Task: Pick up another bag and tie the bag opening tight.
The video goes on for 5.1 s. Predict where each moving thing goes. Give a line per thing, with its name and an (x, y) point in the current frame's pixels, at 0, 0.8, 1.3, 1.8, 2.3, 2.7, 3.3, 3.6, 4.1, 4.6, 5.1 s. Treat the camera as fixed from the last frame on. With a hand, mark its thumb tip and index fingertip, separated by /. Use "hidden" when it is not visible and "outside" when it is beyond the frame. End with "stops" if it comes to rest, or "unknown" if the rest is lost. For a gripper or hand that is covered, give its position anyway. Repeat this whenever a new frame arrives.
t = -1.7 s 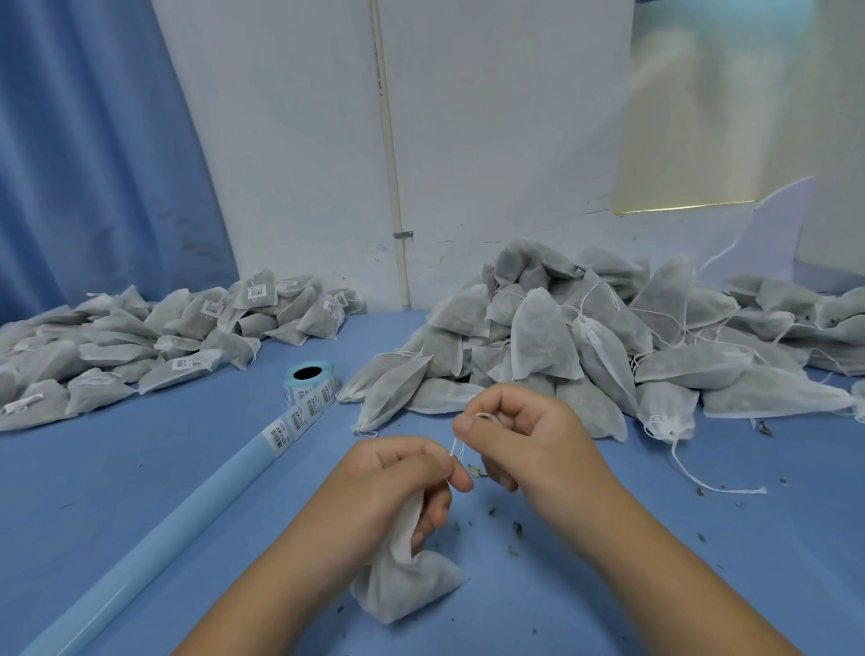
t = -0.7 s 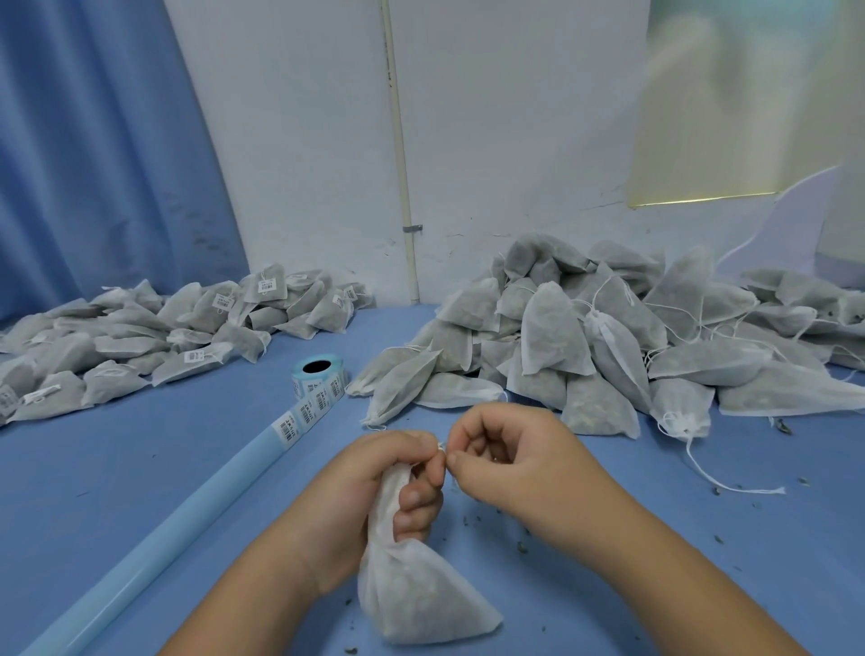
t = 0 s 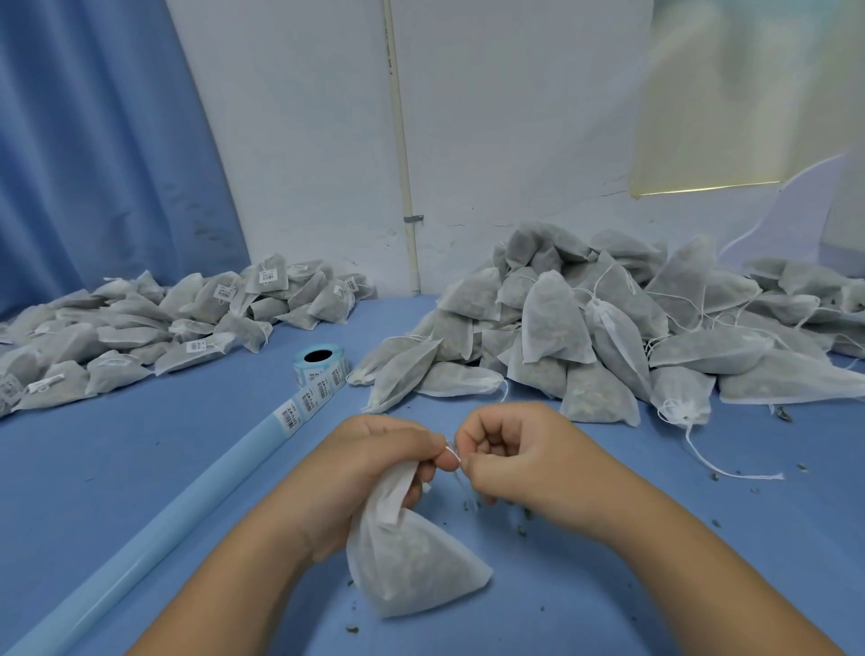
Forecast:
white mesh drawstring bag: (406, 555) (417, 552) (406, 564) (415, 574) (418, 573) (417, 571) (416, 573) (414, 572) (406, 567) (407, 573) (401, 572)
left hand: (448, 458)/(453, 476) (441, 426)/(454, 450) (437, 428)/(425, 449) (442, 429)/(455, 459) (455, 429)/(456, 455) (446, 420)/(450, 452) (441, 428)/(442, 449) (442, 432)/(448, 446) (421, 406)/(428, 450) (435, 409)/(434, 451) (437, 421)/(441, 437)
right hand: (467, 473)/(459, 476) (448, 447)/(452, 452) (431, 433)/(434, 451) (440, 450)/(459, 465) (464, 454)/(470, 466) (447, 434)/(451, 420) (448, 438)/(444, 460) (443, 441)/(448, 463) (443, 437)/(440, 458) (439, 440)/(445, 448) (469, 430)/(472, 442)

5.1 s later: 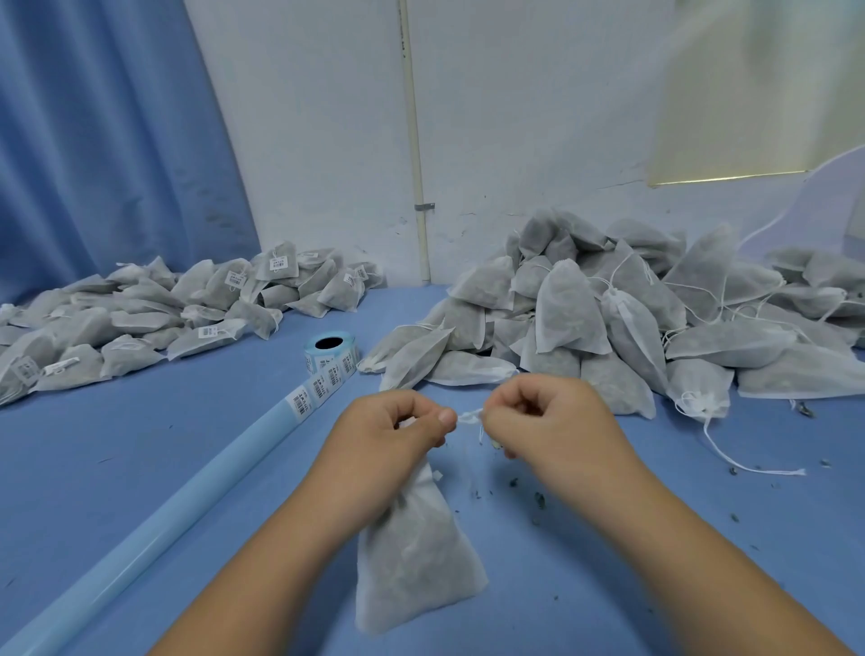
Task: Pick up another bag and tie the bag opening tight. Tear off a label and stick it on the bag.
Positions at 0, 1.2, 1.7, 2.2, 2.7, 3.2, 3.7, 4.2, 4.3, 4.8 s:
white mesh drawstring bag: (415, 557) (426, 490) (434, 464) (437, 462) (222, 384) (224, 392) (246, 405) (252, 407) (259, 405) (359, 453)
white barcode label: (300, 400) (300, 400) (300, 400) (300, 400) (300, 400) (293, 393) (300, 391) (309, 389) (318, 392) (391, 377)
left hand: (451, 407)/(455, 424) (439, 397)/(414, 434) (450, 427)/(440, 439) (452, 415)/(459, 438) (225, 372)/(227, 368) (228, 389)/(256, 384) (246, 400)/(268, 396) (247, 396)/(253, 393) (244, 385)/(247, 388) (351, 423)/(365, 436)
right hand: (484, 417)/(487, 429) (441, 456)/(446, 464) (462, 425)/(466, 433) (453, 447)/(439, 447) (437, 473)/(390, 482) (294, 401)/(296, 401) (286, 402)/(293, 424) (327, 402)/(328, 414) (339, 397)/(336, 409) (412, 382)/(393, 380)

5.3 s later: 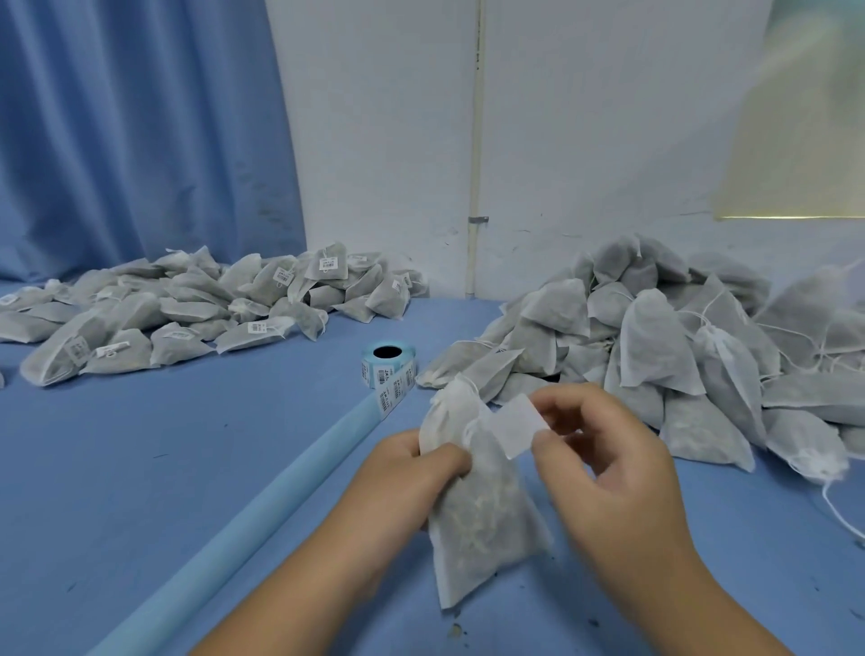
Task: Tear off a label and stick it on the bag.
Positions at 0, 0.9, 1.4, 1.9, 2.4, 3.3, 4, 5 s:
white mesh drawstring bag: (480, 503) (451, 477) (464, 489) (456, 504) (456, 489) (460, 507) (504, 494) (194, 236)
white barcode label: (515, 425) (485, 497) (459, 552) (450, 570) (510, 434) (458, 456) (485, 438) hidden
left hand: (466, 467)/(471, 469) (459, 444)/(455, 439) (447, 425)/(453, 442) (440, 437)/(415, 465) (428, 415)/(415, 443) (450, 437)/(436, 456) (485, 446)/(498, 452) (262, 358)/(310, 361)
right hand: (532, 438)/(509, 418) (512, 495)/(452, 462) (482, 546)/(453, 495) (464, 561)/(442, 511) (527, 431)/(517, 418) (462, 526)/(442, 497) (493, 430)/(468, 448) (290, 279)/(290, 281)

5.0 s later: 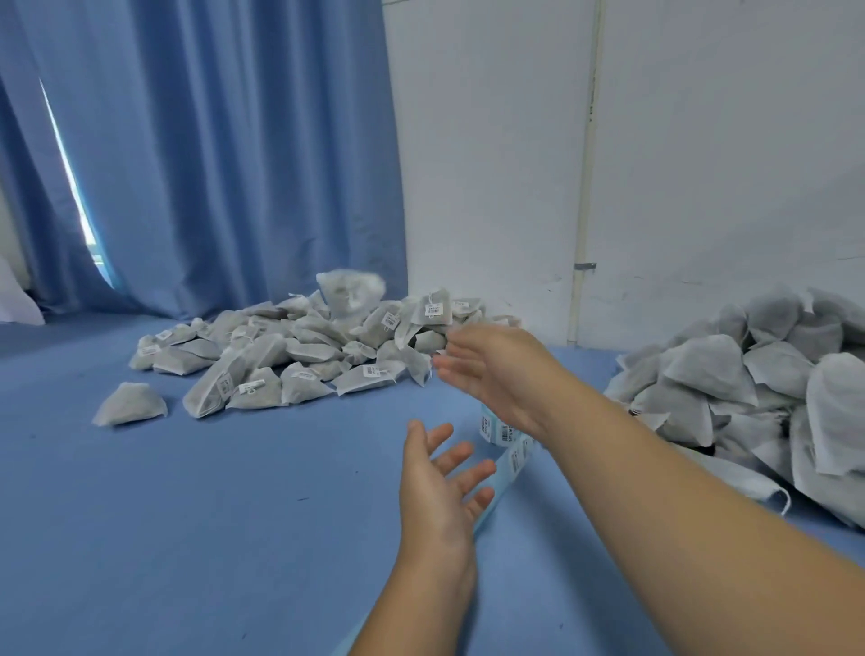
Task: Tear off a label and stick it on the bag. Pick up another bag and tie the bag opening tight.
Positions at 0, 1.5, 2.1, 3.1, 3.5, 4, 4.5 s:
white mesh drawstring bag: (350, 292) (386, 368) stops
white mesh drawstring bag: (730, 477) (719, 587) outside outside outside outside outside
left hand: (417, 415)/(459, 420) (719, 607)/(761, 529) outside outside (798, 609)/outside outside outside
right hand: (444, 336)/(441, 337) (776, 584)/(759, 574) (854, 633)/outside (840, 607)/(849, 642) (841, 619)/outside outside outside

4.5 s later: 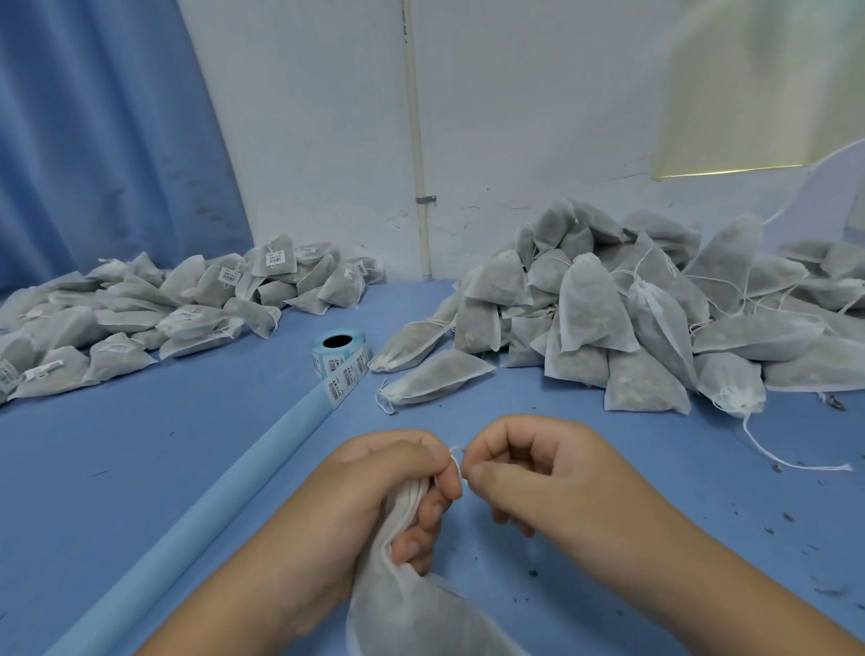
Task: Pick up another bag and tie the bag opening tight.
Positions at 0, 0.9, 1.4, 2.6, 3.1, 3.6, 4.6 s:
white mesh drawstring bag: (412, 609) (415, 624) (406, 619) (425, 620) (406, 616) (413, 618) (401, 580)
left hand: (455, 474)/(448, 511) (469, 472)/(480, 513) (479, 459)/(454, 494) (474, 468)/(470, 491) (480, 463)/(454, 506) (480, 446)/(455, 492) (450, 506)/(431, 529)
right hand: (463, 477)/(456, 491) (478, 512)/(483, 512) (482, 499)/(488, 516) (470, 490)/(467, 509) (456, 488)/(463, 477) (452, 477)/(453, 493) (553, 410)/(553, 421)

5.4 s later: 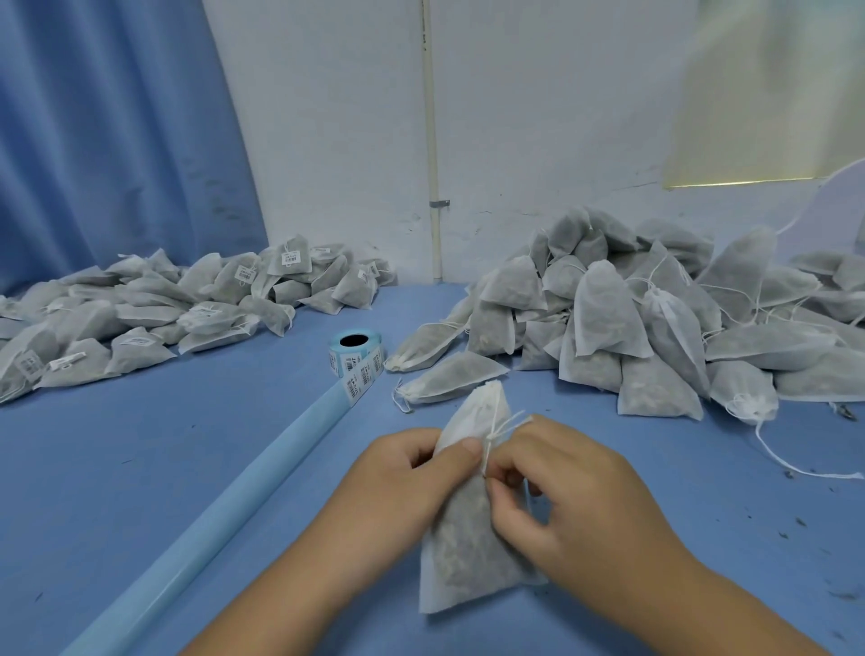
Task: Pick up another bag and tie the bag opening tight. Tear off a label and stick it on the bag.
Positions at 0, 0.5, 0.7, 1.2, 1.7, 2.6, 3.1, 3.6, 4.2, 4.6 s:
white mesh drawstring bag: (472, 521) (471, 528) (465, 536) (384, 470) (307, 399) (320, 418) (327, 423) (326, 424) (391, 461) (396, 472)
white barcode label: (354, 385) (354, 385) (354, 385) (354, 385) (357, 383) (363, 378) (359, 370) (385, 372) (426, 405) (446, 407)
left hand: (486, 434)/(469, 482) (487, 459)/(490, 479) (479, 462)/(473, 492) (392, 422)/(396, 427) (293, 381)/(317, 378) (306, 393)/(334, 396) (310, 396)/(333, 396) (304, 393)/(320, 396) (387, 406)/(376, 425) (388, 414)/(370, 429)
right hand: (493, 488)/(502, 491) (493, 487)/(481, 489) (490, 456)/(488, 467) (425, 390)/(432, 412) (365, 387)/(363, 382) (374, 381)/(375, 390) (359, 362)/(381, 385) (404, 369)/(407, 379) (435, 429)/(423, 398) (466, 426)/(446, 394)

